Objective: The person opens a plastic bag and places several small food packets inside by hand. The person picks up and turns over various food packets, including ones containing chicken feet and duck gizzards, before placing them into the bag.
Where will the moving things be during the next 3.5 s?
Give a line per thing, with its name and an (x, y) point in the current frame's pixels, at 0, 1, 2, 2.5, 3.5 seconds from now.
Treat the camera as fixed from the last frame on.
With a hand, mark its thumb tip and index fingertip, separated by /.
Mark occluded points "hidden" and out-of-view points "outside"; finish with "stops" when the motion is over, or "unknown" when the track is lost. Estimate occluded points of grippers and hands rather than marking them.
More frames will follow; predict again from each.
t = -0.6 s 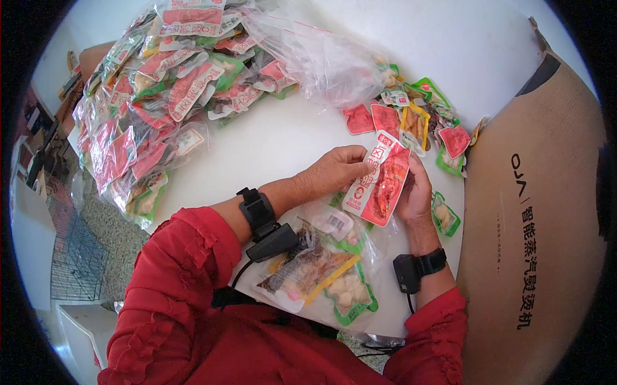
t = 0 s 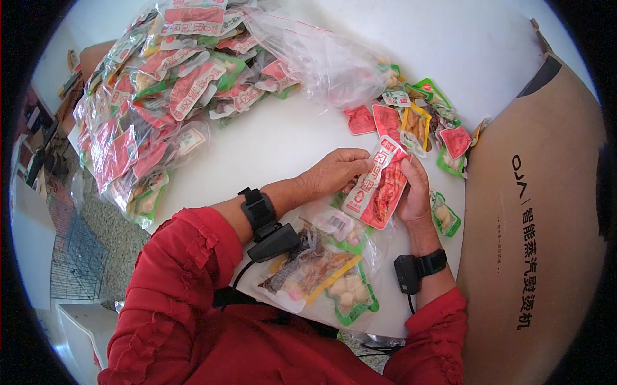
red and white food packet: (377, 183) hidden (379, 184) (418, 155) (335, 287)
clear plastic bag with a few food packets: (323, 262) (323, 263) (323, 263) (327, 256) (340, 263)
left hand: (373, 164)/(377, 171) (373, 164)/(376, 173) (373, 165)/(376, 177) (374, 181)/(373, 185) (406, 180)/(410, 172)

